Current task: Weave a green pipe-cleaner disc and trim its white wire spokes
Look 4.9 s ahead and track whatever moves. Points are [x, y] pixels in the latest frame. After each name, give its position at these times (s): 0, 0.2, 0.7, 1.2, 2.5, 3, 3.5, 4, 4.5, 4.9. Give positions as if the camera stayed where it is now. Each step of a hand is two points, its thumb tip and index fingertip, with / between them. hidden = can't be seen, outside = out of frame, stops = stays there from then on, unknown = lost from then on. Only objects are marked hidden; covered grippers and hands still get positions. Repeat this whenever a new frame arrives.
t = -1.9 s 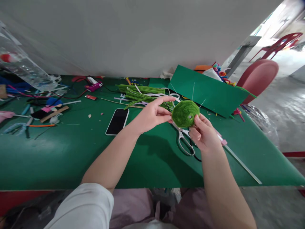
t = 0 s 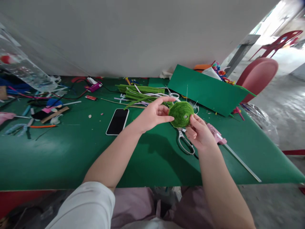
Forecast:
green pipe-cleaner disc with white wire spokes: [181, 114] [181, 115] [179, 114] [185, 108] [183, 113] stops
left hand: [174, 119]/[176, 101] [174, 119]/[176, 101] [173, 119]/[174, 99] [164, 101]/[163, 100] [170, 116]/[171, 117] [171, 115]/[170, 117] [170, 114]/[175, 114] [170, 113]/[172, 114] [170, 112]/[171, 114] [172, 112]/[174, 112]
right hand: [191, 116]/[188, 116] [190, 116]/[188, 116] [192, 114]/[190, 118] [195, 112]/[197, 116] [192, 114]/[190, 117] [190, 115]/[189, 117] stops

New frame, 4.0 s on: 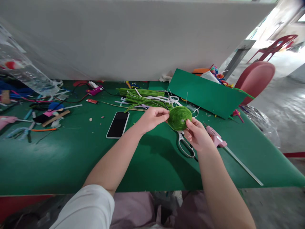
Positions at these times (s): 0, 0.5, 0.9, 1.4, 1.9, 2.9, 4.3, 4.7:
right hand: [186, 120]/[185, 121] [188, 119]/[186, 120] [188, 121]/[186, 120] [189, 119]/[187, 122] [192, 118]/[192, 120] [187, 122]/[186, 123] [182, 123]/[181, 122] [183, 123]/[182, 123]

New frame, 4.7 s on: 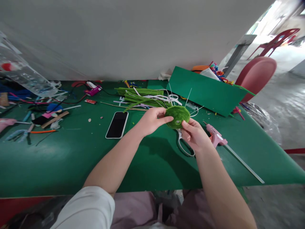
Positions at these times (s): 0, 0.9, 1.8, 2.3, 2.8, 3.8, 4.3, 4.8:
green pipe-cleaner disc with white wire spokes: [177, 117] [177, 109] [177, 122] [178, 124] [179, 124] [186, 115] [181, 116] [180, 116]
left hand: [174, 118]/[172, 119] [171, 112]/[164, 96] [174, 130]/[180, 103] [173, 131]/[183, 105] [174, 132]/[183, 109] [168, 112]/[170, 100] [173, 120]/[175, 104] [171, 121]/[174, 103]
right hand: [182, 122]/[182, 122] [187, 114]/[183, 115] [186, 122]/[185, 120] [186, 124]/[185, 124] [187, 123]/[186, 123] [195, 116]/[195, 118] [189, 117]/[189, 118] [187, 117]/[188, 119]

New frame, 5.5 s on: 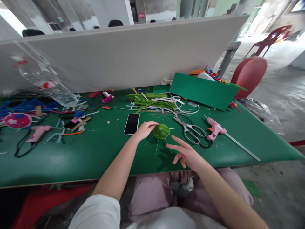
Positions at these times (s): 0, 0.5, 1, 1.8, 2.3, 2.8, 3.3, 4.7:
green pipe-cleaner disc with white wire spokes: [161, 131] [164, 132] [161, 140] [173, 162] [164, 166] [161, 168] [163, 175] [165, 176]
left hand: [155, 126]/[159, 124] [163, 138]/[167, 125] [160, 137]/[162, 132] [153, 175]/[167, 154] [164, 165]/[167, 160] [160, 167]/[161, 157] [162, 175]/[166, 163] [166, 171]/[169, 168]
right hand: [175, 145]/[172, 136] [192, 153]/[189, 151] [225, 136]/[218, 132] [176, 154]/[176, 155] [165, 161]/[165, 160] [190, 156]/[182, 151] [170, 167]/[179, 174] [171, 169]/[179, 172]

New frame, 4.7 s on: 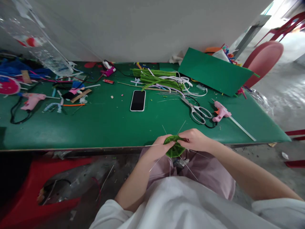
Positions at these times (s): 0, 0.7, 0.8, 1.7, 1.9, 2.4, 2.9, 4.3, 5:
green pipe-cleaner disc with white wire spokes: [174, 146] [173, 149] [175, 151] [175, 154] [175, 156] [177, 157] [178, 144] [167, 107] [167, 102]
left hand: [176, 142]/[177, 140] [174, 144]/[175, 141] [177, 147]/[179, 146] [175, 151]/[177, 154] [175, 153]/[178, 155] [178, 151]/[178, 155] [175, 134]/[178, 135] [170, 105]/[169, 103] [167, 101]/[166, 103]
right hand: [181, 141]/[188, 143] [186, 132]/[185, 137] [183, 140]/[185, 144] [179, 146]/[187, 147] [179, 145]/[184, 147] [182, 147]/[191, 149] [183, 136]/[181, 136] [171, 99]/[172, 103] [175, 96]/[173, 100]

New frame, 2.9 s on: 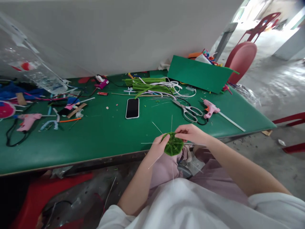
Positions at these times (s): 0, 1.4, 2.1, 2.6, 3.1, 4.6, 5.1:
green pipe-cleaner disc with white wire spokes: [173, 144] [160, 110] [159, 107] [162, 107] [156, 102] [158, 103] [164, 112]
left hand: [169, 135]/[172, 136] [162, 108]/[161, 107] [159, 106]/[159, 108] [162, 109]/[161, 108] [157, 104]/[155, 104] [159, 106]/[157, 105] [165, 110]/[165, 110]
right hand: [176, 135]/[175, 136] [162, 103]/[164, 107] [166, 100]/[165, 104] [164, 105]/[164, 108] [165, 103]/[160, 100] [164, 107]/[161, 97] [167, 103]/[166, 104]

